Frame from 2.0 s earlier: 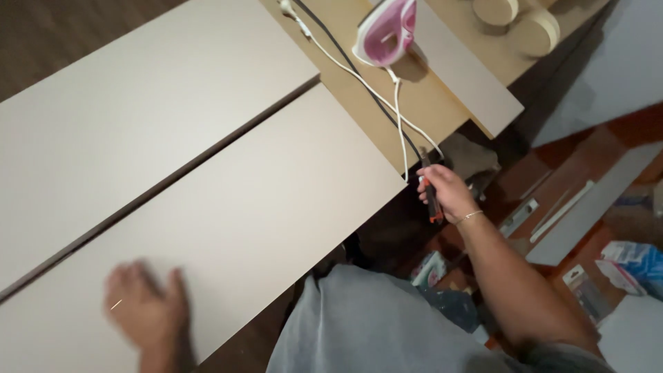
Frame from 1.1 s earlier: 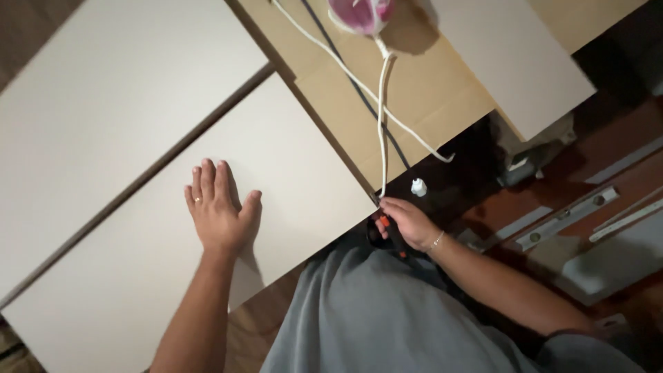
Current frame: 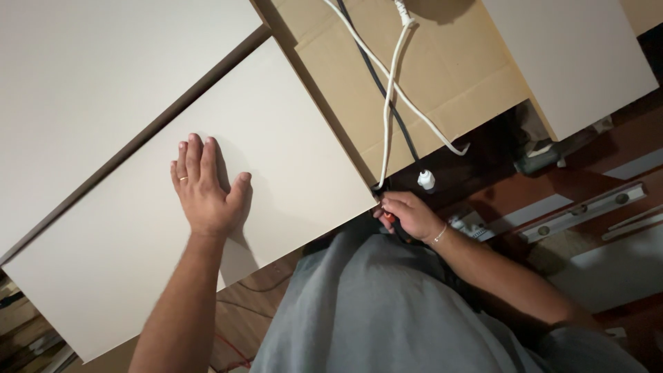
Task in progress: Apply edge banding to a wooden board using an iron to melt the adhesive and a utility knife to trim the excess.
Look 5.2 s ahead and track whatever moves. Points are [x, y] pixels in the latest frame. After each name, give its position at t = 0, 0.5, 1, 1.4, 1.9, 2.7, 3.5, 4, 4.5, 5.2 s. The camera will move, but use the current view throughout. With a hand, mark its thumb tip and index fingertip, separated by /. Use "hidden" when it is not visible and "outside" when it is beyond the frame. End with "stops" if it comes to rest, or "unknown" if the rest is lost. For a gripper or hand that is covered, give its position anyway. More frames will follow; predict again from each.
black and orange utility knife: [391, 219] [393, 222] [408, 222] [403, 228] [385, 215] [386, 217] [429, 224] [429, 215] [398, 217] [417, 236]
left hand: [250, 177]/[210, 142] [251, 175]/[210, 140] [250, 174]/[210, 140] [250, 175]/[212, 140] [251, 176]/[213, 141] [251, 175]/[213, 141] [256, 175]/[215, 142] [302, 211]/[268, 181] [290, 280]/[285, 254] [186, 284]/[172, 268]
right hand: [383, 203]/[383, 218] [384, 203]/[381, 217] [402, 198]/[387, 211] [399, 204]/[383, 212] [380, 194]/[376, 208] [380, 194]/[376, 207] [447, 170]/[423, 197] [443, 190]/[418, 203] [394, 211]/[392, 199] [416, 206]/[411, 200]

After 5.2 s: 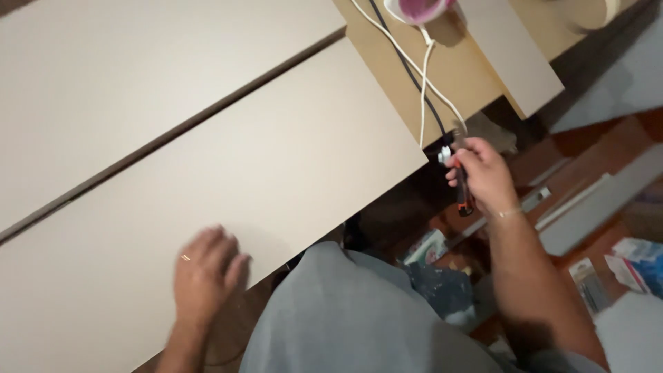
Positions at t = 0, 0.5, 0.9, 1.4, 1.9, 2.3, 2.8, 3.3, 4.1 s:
black and orange utility knife: [462, 176] [439, 164] [440, 164] [435, 167] [448, 175] [449, 197] [437, 199] [433, 199] [419, 202]
left hand: [247, 254]/[232, 238] [230, 185]/[199, 156] [225, 183]/[199, 156] stops
right hand: [460, 150]/[454, 149] [439, 162]/[433, 161] [441, 160]/[435, 164] [437, 163]/[434, 170] [439, 159]/[440, 170] [434, 164]/[430, 171] [427, 166]/[433, 169] [425, 171]/[425, 166] [421, 173]/[417, 173]

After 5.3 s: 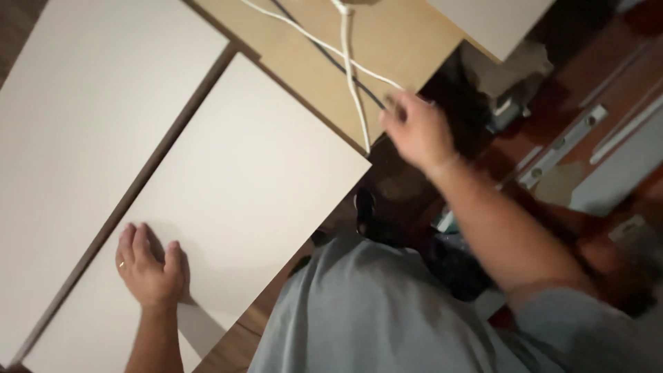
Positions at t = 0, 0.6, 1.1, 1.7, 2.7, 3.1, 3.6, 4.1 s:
black and orange utility knife: [400, 112] hidden hidden [382, 18] stops
pink and white clothes iron: hidden outside outside [441, 178] [400, 177] stops
left hand: [171, 245]/[140, 225] [172, 248]/[142, 229] [169, 247]/[140, 228] [254, 161]/[227, 139] [301, 109]/[286, 86] [309, 106]/[294, 88] [327, 116]/[309, 109] [325, 116]/[306, 111]
right hand: [385, 111]/[388, 103] outside [393, 44]/[413, 32] [434, 196]/[451, 192] [398, 197]/[403, 196] [397, 197]/[403, 195] [402, 197]/[409, 198] [403, 197]/[413, 197]

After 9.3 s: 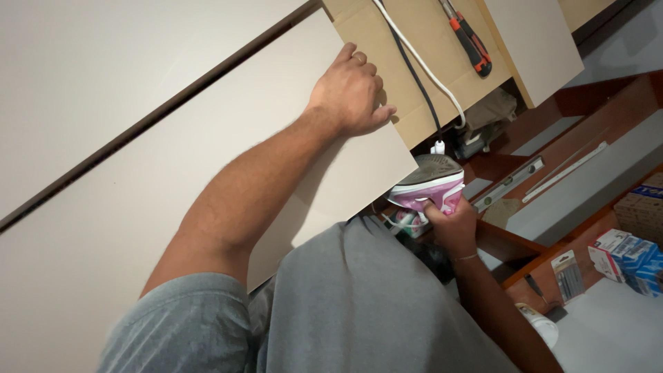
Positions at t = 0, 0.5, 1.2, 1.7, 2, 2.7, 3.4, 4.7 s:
pink and white clothes iron: [428, 184] [428, 184] [424, 183] [491, 87] [446, 14] [432, 13] stops
left hand: [397, 110]/[368, 98] [398, 111]/[369, 99] [393, 110]/[370, 96] [394, 107]/[377, 102] [394, 108]/[380, 103] [390, 106]/[378, 102] [397, 104]/[382, 95] [381, 108]/[361, 90]
right hand: [426, 205]/[435, 203] [426, 205]/[433, 202] [429, 205]/[436, 204] [472, 119]/[487, 108] [449, 38]/[456, 29] [438, 60]/[453, 42] [398, 173]/[394, 151] [390, 163]/[387, 144]

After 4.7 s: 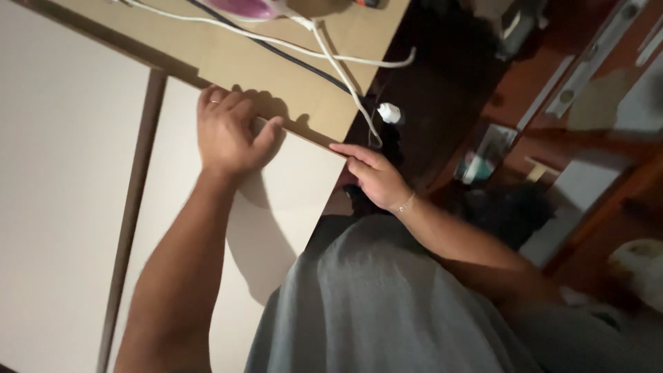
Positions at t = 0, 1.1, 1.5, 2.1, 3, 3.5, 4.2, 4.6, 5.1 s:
left hand: [285, 123]/[265, 114] [282, 119]/[258, 118] [284, 119]/[264, 116] [280, 119]/[256, 118] [281, 118]/[252, 125] [281, 118]/[252, 125] [281, 118]/[253, 123] [285, 120]/[261, 120] [285, 121]/[259, 120]
right hand: [344, 160]/[332, 142] [350, 164]/[338, 149] [351, 173]/[342, 150] [355, 172]/[348, 150] [360, 162]/[346, 159] [363, 162]/[349, 160] [346, 157]/[335, 150] [352, 152]/[335, 150] [339, 162]/[332, 162]

